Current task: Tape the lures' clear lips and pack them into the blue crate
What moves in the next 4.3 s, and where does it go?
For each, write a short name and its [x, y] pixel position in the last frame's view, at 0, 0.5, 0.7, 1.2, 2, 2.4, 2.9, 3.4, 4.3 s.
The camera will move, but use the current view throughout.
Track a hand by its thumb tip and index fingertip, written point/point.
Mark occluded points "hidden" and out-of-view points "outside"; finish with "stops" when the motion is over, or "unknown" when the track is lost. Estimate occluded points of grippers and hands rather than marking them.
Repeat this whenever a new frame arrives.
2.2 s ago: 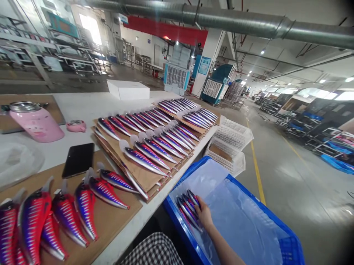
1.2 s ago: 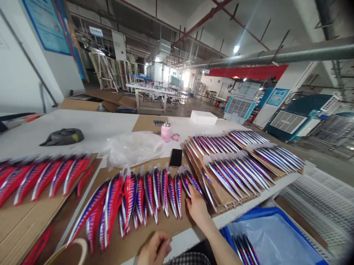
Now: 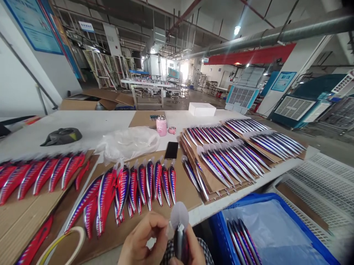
red and purple striped lure with clear lip: [188, 236] [179, 246] stops
left hand: [169, 228]/[167, 232] [167, 233]/[167, 238] [166, 234]/[167, 239] [166, 231]/[168, 237] [165, 233]/[167, 239] [167, 233]/[170, 233] [166, 230]/[166, 229] [160, 229]/[165, 223] [165, 230]/[164, 227]

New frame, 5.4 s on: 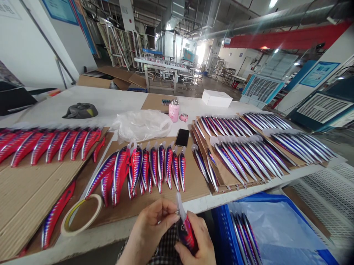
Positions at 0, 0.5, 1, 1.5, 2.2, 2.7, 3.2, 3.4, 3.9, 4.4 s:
left hand: [175, 217]/[174, 215] [174, 217]/[173, 218] [172, 220]/[173, 220] [173, 220]/[174, 222] [175, 216]/[178, 219] [173, 216]/[174, 225] [176, 216]/[173, 222] [177, 220]/[174, 216] [177, 220]/[175, 227] [177, 219]/[179, 226]

